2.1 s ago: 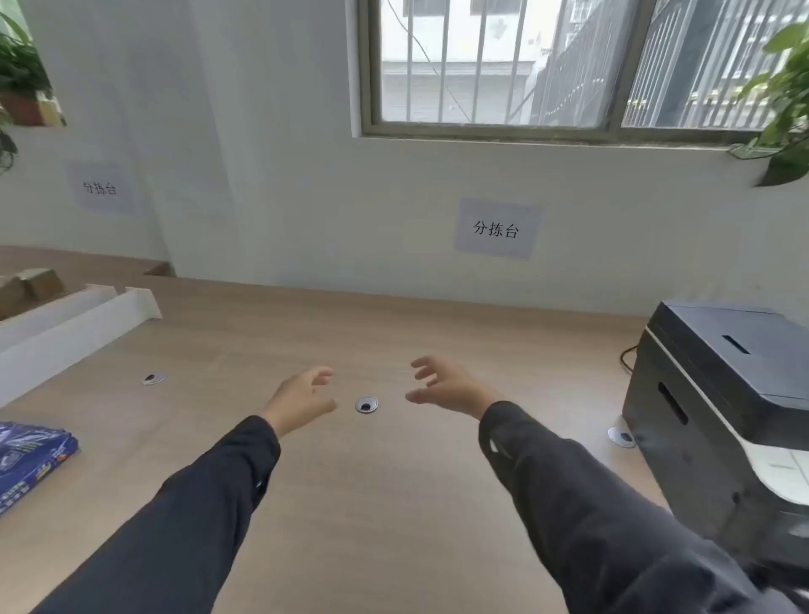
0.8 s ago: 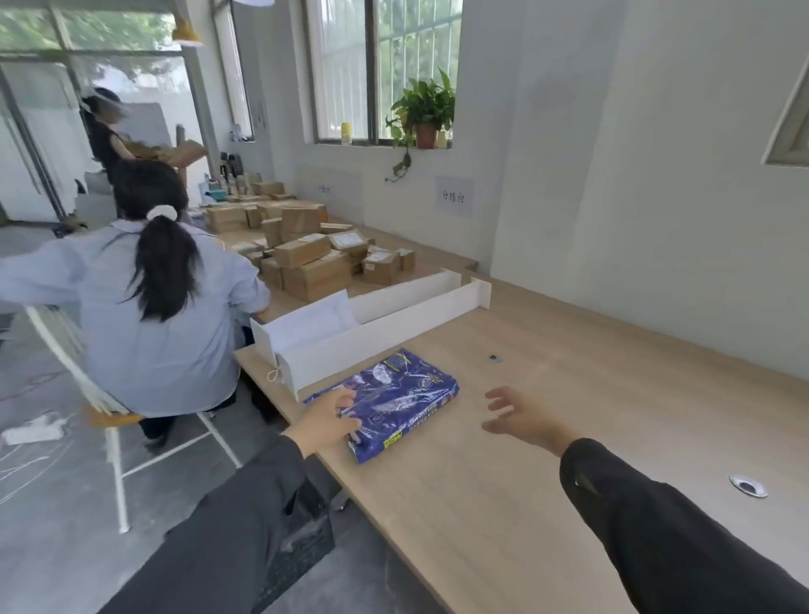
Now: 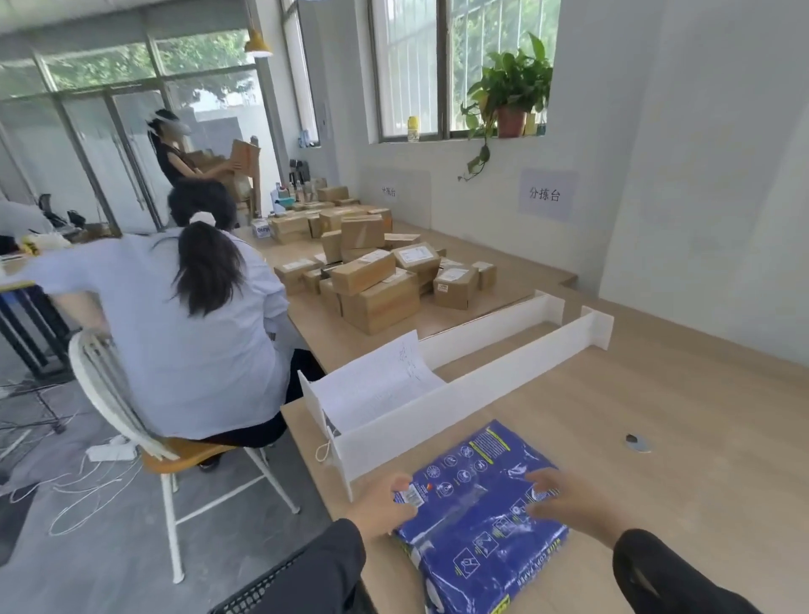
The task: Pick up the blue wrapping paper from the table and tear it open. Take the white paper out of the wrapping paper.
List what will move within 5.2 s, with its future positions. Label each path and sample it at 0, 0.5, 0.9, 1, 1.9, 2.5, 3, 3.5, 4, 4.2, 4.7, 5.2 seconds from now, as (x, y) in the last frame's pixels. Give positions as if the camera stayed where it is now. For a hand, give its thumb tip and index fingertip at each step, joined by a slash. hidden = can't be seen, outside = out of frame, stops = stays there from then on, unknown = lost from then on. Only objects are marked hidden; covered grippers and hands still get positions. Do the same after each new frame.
blue paper ream wrapper: (480, 519) (480, 519) (480, 519) (480, 519) (480, 519) (480, 519) (480, 519) (480, 519) (480, 519) (480, 519) (480, 519) (462, 520)
strip of clear tape: hidden (449, 519) (449, 519) (449, 519) (441, 528) (435, 531) (410, 557) (385, 586) outside outside hidden hidden
left hand: (413, 510)/(409, 480) (436, 461)/(451, 449) (445, 482)/(468, 472) (454, 484)/(476, 472) (463, 489)/(483, 478) (445, 522)/(466, 496) (427, 533)/(456, 508) (401, 592)/(448, 517) (390, 592)/(447, 520) (401, 587)/(448, 521) (411, 578)/(449, 520) (408, 562)/(442, 529)
right hand: (526, 509)/(524, 479) (505, 491)/(512, 480) (494, 506)/(504, 498) (488, 498)/(498, 492) (458, 513)/(460, 518) (440, 551)/(436, 558) (393, 584)/(393, 590) (364, 610)/outside outside outside outside (414, 558)/(435, 541)

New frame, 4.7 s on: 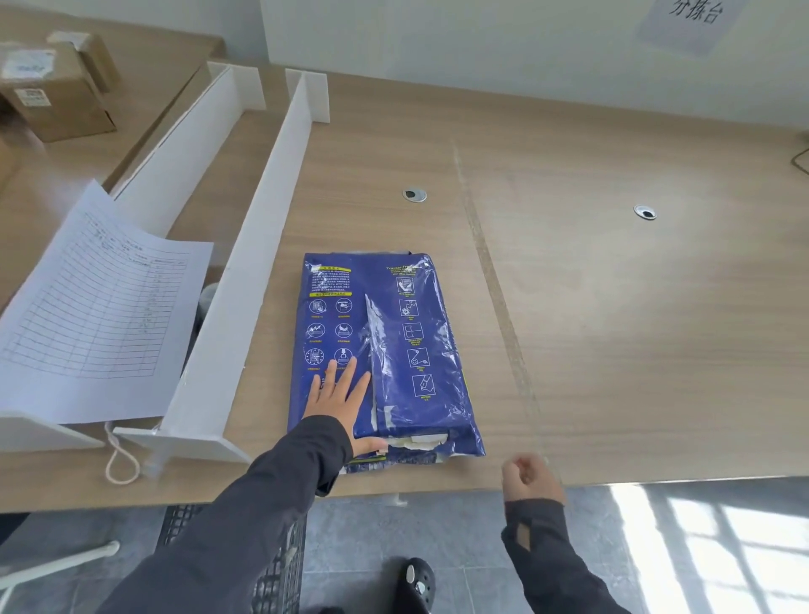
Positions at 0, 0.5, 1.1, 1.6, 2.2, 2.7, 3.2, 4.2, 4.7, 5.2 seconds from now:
stack of white paper: hidden hidden (383, 388) (383, 388) (383, 388) (380, 382) (380, 375) (376, 343) (409, 290) (443, 235)
left hand: (388, 440)/(367, 367) (380, 433)/(366, 379) (301, 360)/(284, 350) (358, 363)/(380, 360) (352, 430)/(330, 415) (363, 432)/(352, 409) (375, 406)/(360, 390) (317, 365)/(345, 401) unknown
right hand: (505, 462)/(500, 467) (380, 424)/(375, 394) (486, 338)/(477, 317) (421, 355)/(414, 344) (427, 452)/(415, 403) (426, 408)/(408, 391) (419, 439)/(405, 398) (439, 348)/(402, 337) unknown

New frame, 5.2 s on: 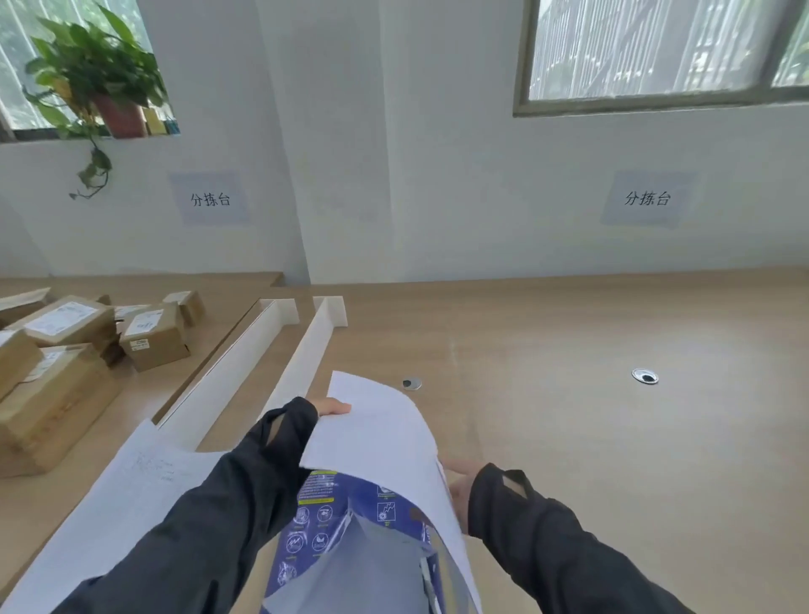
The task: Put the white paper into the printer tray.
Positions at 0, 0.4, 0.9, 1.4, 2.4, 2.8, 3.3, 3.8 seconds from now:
stack of white paper: (386, 453) (496, 416) (768, 478) outside outside outside outside outside
left hand: (350, 403)/(343, 409) (455, 376)/(444, 360) (709, 418)/(690, 404) outside outside outside outside outside
right hand: (426, 467)/(423, 508) (556, 405)/(565, 402) outside outside outside outside outside outside

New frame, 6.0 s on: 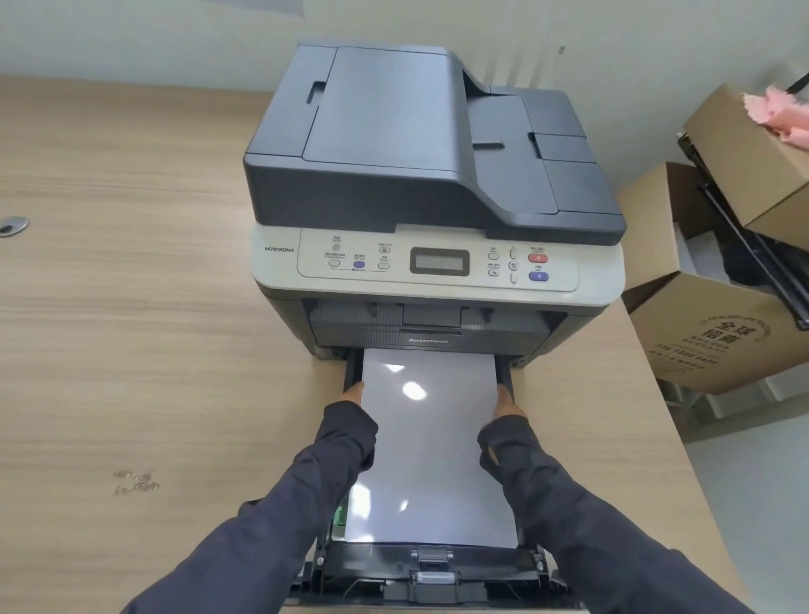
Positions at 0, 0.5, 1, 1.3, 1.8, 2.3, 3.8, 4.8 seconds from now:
black printer paper tray: (430, 494) (430, 494) (430, 494) (430, 494) (434, 499) (431, 485) (426, 370) (426, 358)

